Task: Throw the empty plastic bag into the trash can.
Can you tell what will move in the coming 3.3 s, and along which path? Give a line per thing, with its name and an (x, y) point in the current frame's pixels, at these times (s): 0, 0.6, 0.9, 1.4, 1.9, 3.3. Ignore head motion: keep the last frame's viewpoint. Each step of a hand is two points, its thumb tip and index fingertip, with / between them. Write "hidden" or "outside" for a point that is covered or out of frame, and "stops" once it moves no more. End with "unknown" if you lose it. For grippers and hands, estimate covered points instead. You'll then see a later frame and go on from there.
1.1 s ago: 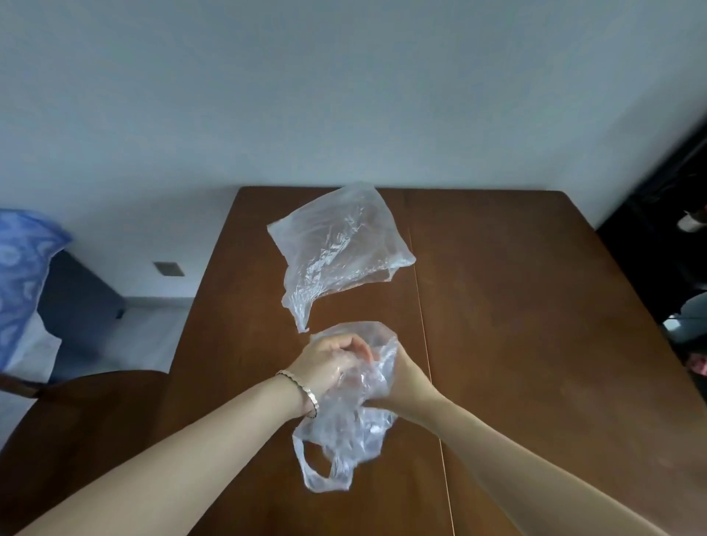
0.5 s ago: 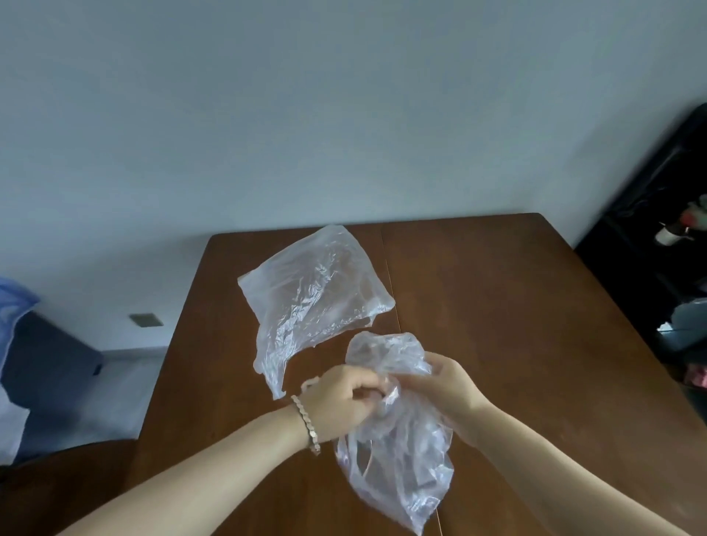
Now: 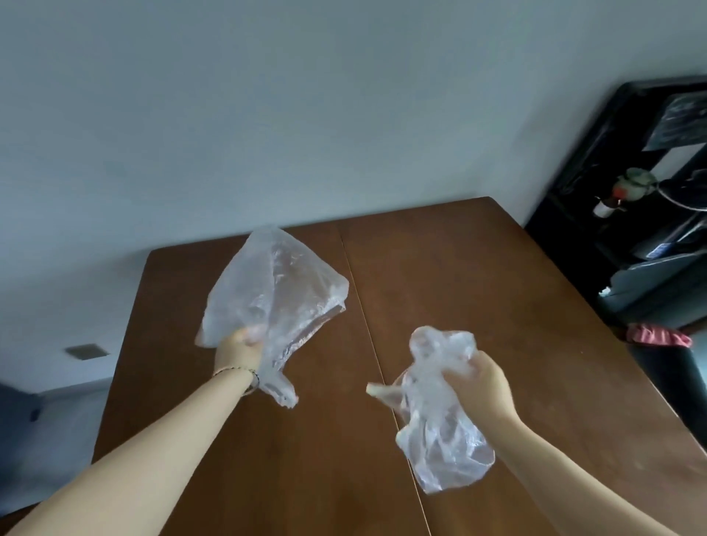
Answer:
crumpled clear plastic bag: (439, 411) (452, 483) (538, 501) outside outside outside
clear plastic bag: (273, 301) (445, 343) (437, 450) (444, 473) (529, 509) outside
left hand: (257, 342)/(256, 331) (421, 494)/(428, 459) outside/(508, 457) (434, 435)/(449, 451) (559, 478)/(547, 487) outside
right hand: (447, 369)/(452, 374) (443, 442)/(431, 425) (455, 493)/(452, 492) outside/(479, 443) (551, 497)/(550, 499) outside

